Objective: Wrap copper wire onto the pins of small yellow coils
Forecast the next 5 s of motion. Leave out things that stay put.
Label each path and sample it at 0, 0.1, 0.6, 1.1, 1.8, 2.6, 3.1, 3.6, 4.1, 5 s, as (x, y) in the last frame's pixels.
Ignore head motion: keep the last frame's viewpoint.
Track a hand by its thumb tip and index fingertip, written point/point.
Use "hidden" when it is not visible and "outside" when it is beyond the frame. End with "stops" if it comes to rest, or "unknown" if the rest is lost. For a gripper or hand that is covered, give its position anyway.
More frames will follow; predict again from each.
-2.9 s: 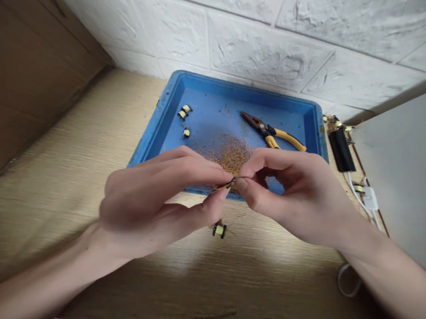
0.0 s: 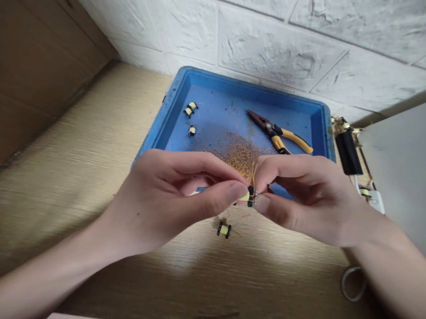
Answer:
small yellow coil with copper wire leads: (246, 197) (247, 197) (245, 190) (233, 176) (239, 190) (243, 193) (246, 194) (246, 190) (244, 197) (221, 153)
left hand: (236, 185)/(243, 191) (235, 185)/(244, 191) (236, 180)/(245, 186) (234, 166)/(237, 169) (236, 179)/(238, 184) (237, 183)/(245, 188) (240, 189)/(248, 190) (243, 189)/(241, 188) (240, 194)/(244, 208) (216, 153)/(211, 177)
right hand: (250, 207)/(258, 213) (249, 207)/(259, 212) (251, 198)/(260, 206) (258, 185)/(249, 196) (251, 202)/(249, 196) (242, 216)/(253, 209) (243, 211)/(256, 209) (247, 208)/(261, 208) (243, 208)/(255, 212) (266, 161)/(273, 174)

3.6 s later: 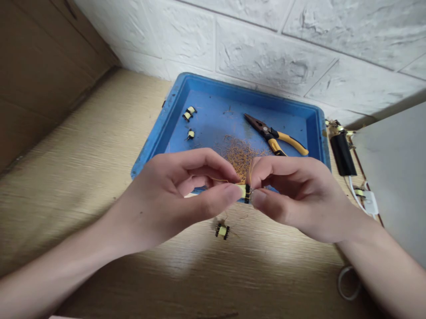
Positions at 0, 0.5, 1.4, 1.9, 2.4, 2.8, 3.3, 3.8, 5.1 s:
small yellow coil with copper wire leads: (243, 191) (241, 198) (219, 156) (217, 148) (218, 148) (215, 144) (213, 141) (227, 182) (213, 164)
yellow-handled needle-nose pliers: (272, 135) (272, 135) (272, 135) (272, 135) (273, 138) (274, 135) hidden (310, 137) (282, 226)
left hand: (240, 191)/(239, 189) (237, 195)/(241, 209) (214, 157)/(209, 179) (218, 146)/(214, 168) (218, 148)/(214, 168) (215, 145)/(213, 164) (213, 142)/(206, 163) (223, 178)/(220, 196) (202, 161)/(214, 178)
right hand: (244, 209)/(257, 208) (240, 209)/(251, 212) (262, 163)/(268, 176) (285, 137)/(285, 139) (273, 150)/(278, 137) (278, 147)/(282, 133) (319, 134)/(264, 147) (314, 154)/(300, 156) (281, 274)/(292, 274)

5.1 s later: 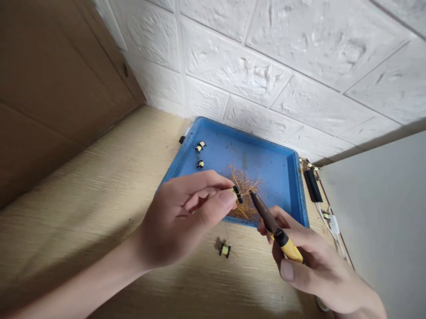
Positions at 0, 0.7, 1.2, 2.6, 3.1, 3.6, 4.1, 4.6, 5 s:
small yellow coil with copper wire leads: (236, 194) (230, 197) (231, 202) (235, 201) (243, 247) (231, 202) (231, 207) stops
yellow-handled needle-nose pliers: (278, 233) (278, 231) (277, 236) (280, 226) (282, 201) (283, 209) (280, 213) stops
left hand: (231, 192)/(235, 203) (227, 195)/(233, 197) (227, 200)/(235, 197) (238, 205)/(239, 219) (240, 226)/(240, 242) (234, 205)/(227, 223) (239, 210)/(221, 228) (247, 212)/(221, 227) (252, 217)/(220, 229)
right hand: (277, 274)/(284, 278) (273, 267)/(286, 275) (269, 274)/(281, 278) (279, 239)/(282, 266) (283, 210)/(285, 234) (278, 219)/(295, 247) (275, 226)/(291, 253) (276, 225)/(289, 253) (273, 230)/(289, 256)

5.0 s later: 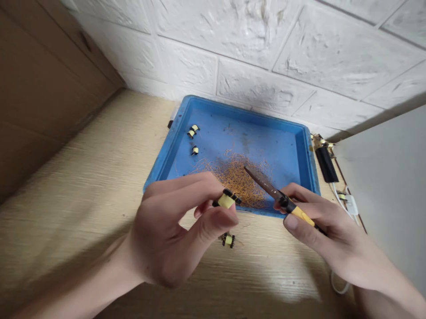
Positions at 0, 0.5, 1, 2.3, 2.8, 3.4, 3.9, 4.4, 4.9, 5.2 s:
small yellow coil with copper wire leads: (226, 200) (228, 202) (238, 225) (224, 206) (221, 203) (224, 210) (224, 210) (226, 204) (227, 202) (241, 237)
yellow-handled needle-nose pliers: (286, 202) (286, 203) (300, 226) (313, 214) (292, 195) (279, 203) (279, 204) (282, 204) (282, 206) (292, 175)
left hand: (250, 214)/(213, 226) (255, 222)/(216, 231) (241, 225)/(244, 241) (225, 205)/(213, 227) (220, 202)/(212, 219) (224, 207)/(213, 220) (224, 210)/(210, 225) (224, 207)/(216, 221) (221, 206)/(223, 217) (238, 231)/(243, 245)
right hand: (280, 219)/(300, 246) (280, 218)/(301, 244) (299, 249)/(309, 265) (303, 233)/(282, 220) (286, 217)/(300, 230) (279, 225)/(282, 229) (280, 226)/(283, 228) (283, 222)/(282, 226) (282, 223)/(284, 236) (289, 190)/(295, 207)

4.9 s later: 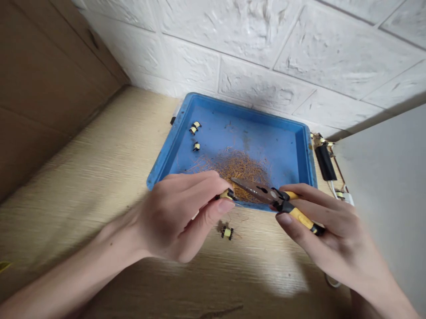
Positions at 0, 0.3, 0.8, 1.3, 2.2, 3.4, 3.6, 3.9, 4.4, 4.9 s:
small yellow coil with copper wire leads: (226, 194) (238, 226) (219, 181) (219, 185) (219, 190) (216, 155) (220, 156) (221, 163) (225, 169) (226, 176)
yellow-handled needle-nose pliers: (280, 200) (290, 171) (280, 181) (278, 183) (276, 182) (277, 182) (278, 183) (277, 187) (277, 191) (276, 194)
left hand: (220, 198)/(222, 208) (236, 220)/(240, 234) (213, 182)/(217, 199) (224, 191)/(218, 207) (230, 203)/(216, 213) (227, 163)/(222, 155) (229, 164)/(219, 154) (232, 172)/(220, 163) (234, 177)/(228, 166) (241, 184)/(240, 193)
right hand: (279, 216)/(280, 229) (287, 185)/(292, 203) (276, 193)/(278, 207) (284, 202)/(276, 207) (284, 200)/(274, 203) (280, 199)/(271, 202) (279, 199)/(272, 205) (278, 204)/(273, 214) (275, 204)/(276, 220) (277, 208)/(270, 218)

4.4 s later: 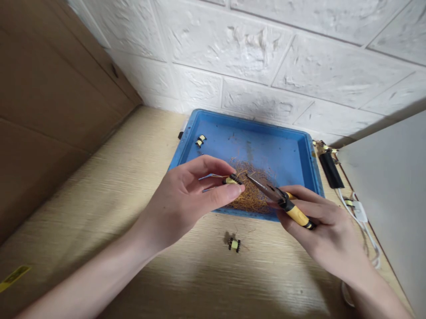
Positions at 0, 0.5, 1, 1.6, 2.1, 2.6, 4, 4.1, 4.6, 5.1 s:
small yellow coil with copper wire leads: (232, 181) (233, 187) (230, 193) (230, 192) (229, 192) (232, 197) (233, 201) (232, 199) (227, 192) (227, 193)
yellow-handled needle-nose pliers: (283, 200) (283, 203) (282, 206) (287, 188) (281, 201) (281, 204) (293, 182) (291, 186) (282, 194) (282, 194)
left hand: (240, 188)/(234, 178) (247, 195)/(246, 203) (233, 194)/(246, 202) (235, 195)/(244, 207) (235, 194)/(242, 202) (237, 199)/(246, 206) (241, 204)/(247, 217) (240, 201)/(245, 216) (241, 195)/(244, 208) (238, 194)/(245, 203)
right hand: (282, 214)/(284, 230) (284, 218)/(278, 228) (287, 218)/(285, 233) (297, 210)/(297, 221) (293, 223)/(301, 240) (288, 220)/(296, 239) (302, 200)/(299, 211) (298, 206)/(296, 217) (290, 216)/(294, 228) (292, 217)/(296, 231)

